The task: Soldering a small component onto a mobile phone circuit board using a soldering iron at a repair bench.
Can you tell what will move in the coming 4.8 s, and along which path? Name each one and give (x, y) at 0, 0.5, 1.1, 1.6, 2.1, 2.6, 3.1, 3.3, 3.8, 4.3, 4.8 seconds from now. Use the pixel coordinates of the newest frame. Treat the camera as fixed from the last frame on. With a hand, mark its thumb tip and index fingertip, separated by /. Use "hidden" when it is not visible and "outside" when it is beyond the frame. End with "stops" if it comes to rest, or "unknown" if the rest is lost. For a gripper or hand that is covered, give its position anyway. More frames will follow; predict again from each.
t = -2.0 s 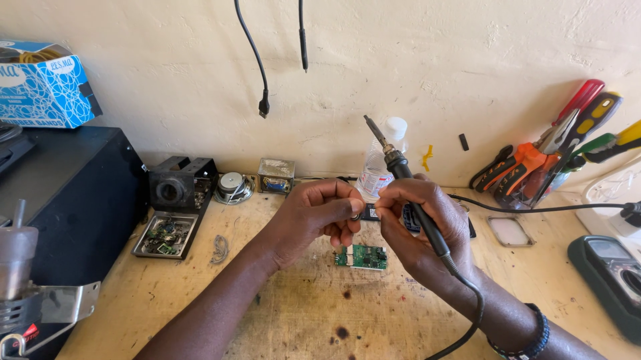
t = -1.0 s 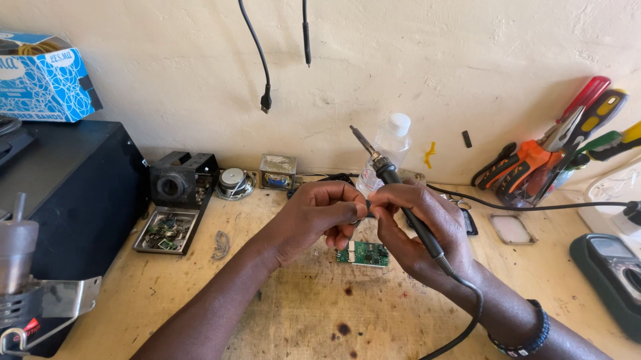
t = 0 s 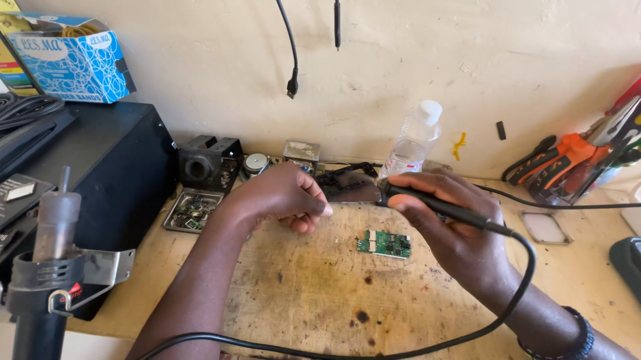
black soldering iron: (426, 202) (410, 210) (403, 209) (400, 210) (399, 210) (398, 207) (400, 197) (403, 204) (393, 212) (391, 213) (388, 217)
small round phone speaker: (341, 217) (324, 220) (322, 221) (323, 222) stops
left hand: (324, 209)/(324, 210) (330, 214)/(330, 225) (323, 214)/(328, 228) (323, 214)/(328, 229) (323, 214)/(328, 228) (323, 213)/(328, 228) (318, 213)/(326, 227) (320, 214)/(327, 226) (320, 216)/(327, 232) stops
right hand: (394, 194)/(392, 177) (378, 207)/(378, 212) (372, 203)/(375, 211) (370, 203)/(372, 213) (368, 203)/(370, 212) (368, 199)/(372, 213) (372, 207)/(377, 196) (369, 208)/(379, 212) (361, 213)/(371, 219) (359, 213)/(368, 218) (357, 217)/(365, 223)

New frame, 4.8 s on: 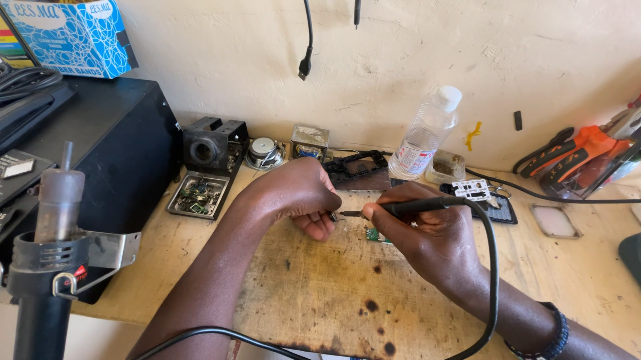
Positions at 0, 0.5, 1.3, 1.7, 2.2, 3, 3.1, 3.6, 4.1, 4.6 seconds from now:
black soldering iron: (403, 208) (399, 216) (396, 226) (397, 227) (446, 190) (435, 175) (436, 175) (458, 169) (436, 177) (427, 183)
coil of solder wire: hidden hidden hidden hidden hidden hidden hidden (252, 219) (299, 215) hidden
left hand: (330, 206)/(335, 224) (330, 205)/(334, 224) (329, 208)/(335, 217) (329, 210)/(334, 220) (326, 213)/(328, 222) (346, 194)/(358, 193) (348, 195)/(361, 194) (262, 186)/(249, 179) (332, 193)/(331, 199) (333, 196)/(331, 211)
right hand: (370, 207)/(378, 214) (368, 215)/(376, 223) (366, 222)/(375, 227) (366, 223)/(372, 227) (407, 182)/(413, 186) (407, 167)/(420, 170) (405, 167)/(411, 177) (429, 165)/(434, 171) (411, 172)/(418, 184) (403, 181)/(406, 196)

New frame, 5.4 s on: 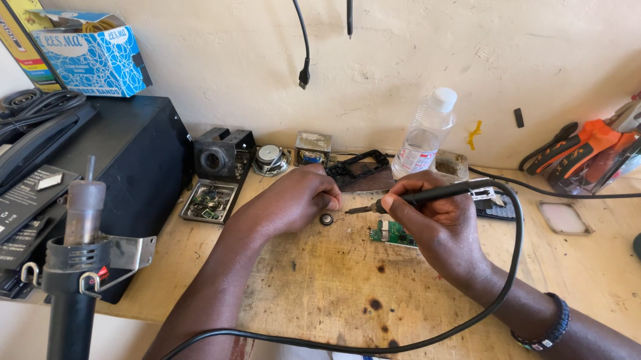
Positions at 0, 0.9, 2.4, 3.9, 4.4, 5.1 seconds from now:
left hand: (337, 196)/(340, 209) (336, 198)/(339, 211) (337, 199)/(341, 209) (336, 199)/(340, 210) (337, 201)/(334, 210) (339, 212)/(341, 212)

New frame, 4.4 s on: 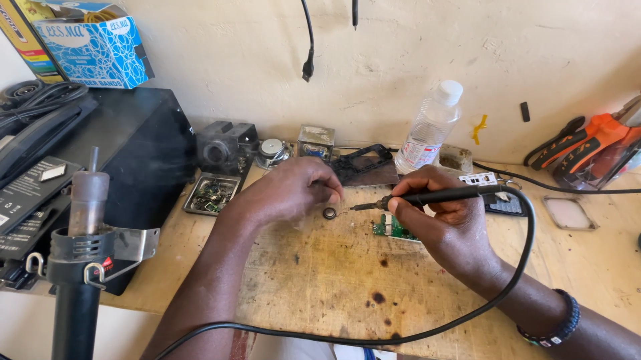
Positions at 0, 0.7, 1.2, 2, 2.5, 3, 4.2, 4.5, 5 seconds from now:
black soldering iron: (421, 198) (420, 197) (420, 196) (420, 196) (420, 196) (421, 196) (454, 167) (433, 185) (428, 194)
left hand: (342, 195)/(338, 205) (343, 206)/(344, 206) (346, 206)/(347, 206) (338, 196)/(343, 197) (339, 192)/(341, 196) (335, 193)/(339, 196) (335, 213)/(335, 203) (332, 222)/(331, 216) (339, 220)/(335, 214)
right hand: (394, 200)/(394, 200) (391, 198)/(393, 201) (389, 197)/(393, 201) (390, 196)/(393, 201) (392, 196)/(396, 200) (392, 196)/(395, 199) (420, 168)/(422, 174) (405, 186)/(407, 193) (395, 195)/(398, 200)

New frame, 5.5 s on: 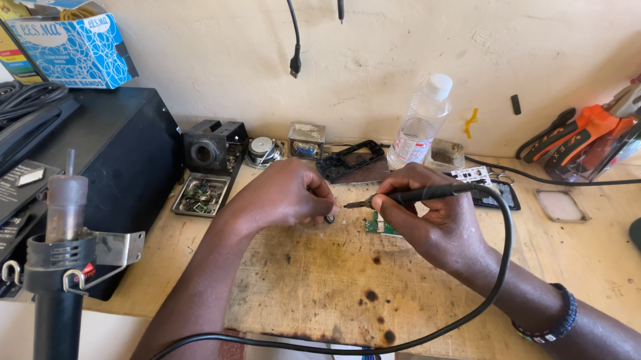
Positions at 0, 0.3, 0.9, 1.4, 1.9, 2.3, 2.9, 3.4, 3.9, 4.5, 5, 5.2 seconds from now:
black soldering iron: (407, 196) (405, 199) (399, 204) (397, 204) (393, 205) (390, 211) (393, 212) (414, 181) (426, 176) (441, 154) (426, 177) (425, 181)
left hand: (337, 210)/(334, 219) (334, 213)/(331, 221) (331, 213)/(329, 222) (332, 215)/(327, 223) (331, 214)/(328, 223) (328, 215)/(328, 222) (327, 221)/(325, 225) (328, 222)/(326, 225) (297, 178)/(295, 186) (297, 203)/(298, 198) (314, 200)/(316, 196) (322, 198)/(324, 196)
right hand: (378, 196)/(380, 200) (372, 200)/(375, 203) (365, 206)/(369, 206) (363, 207)/(366, 208) (361, 207)/(366, 211) (362, 214)/(361, 212) (367, 215)/(366, 212) (381, 185)/(384, 191) (395, 175)/(398, 183) (408, 151)/(409, 164) (400, 173)/(400, 181) (400, 178)/(401, 184)

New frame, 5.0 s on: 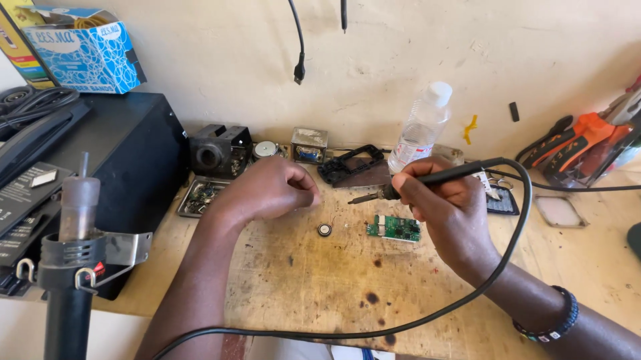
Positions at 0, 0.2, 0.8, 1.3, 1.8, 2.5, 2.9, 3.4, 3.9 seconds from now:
black soldering iron: (425, 181) (424, 185) (412, 203) (410, 207) (403, 210) stops
left hand: (315, 203)/(317, 200) (323, 201)/(325, 199) (324, 196)/(327, 199) (329, 198)/(328, 201) stops
right hand: (400, 177)/(400, 185) (400, 183)/(400, 188) (381, 200)/(383, 199) (379, 205)/(379, 203) (375, 208)/(375, 205) (374, 208)/(374, 204) (374, 209)/(374, 204) (372, 210)/(373, 207) (377, 207)/(376, 203)

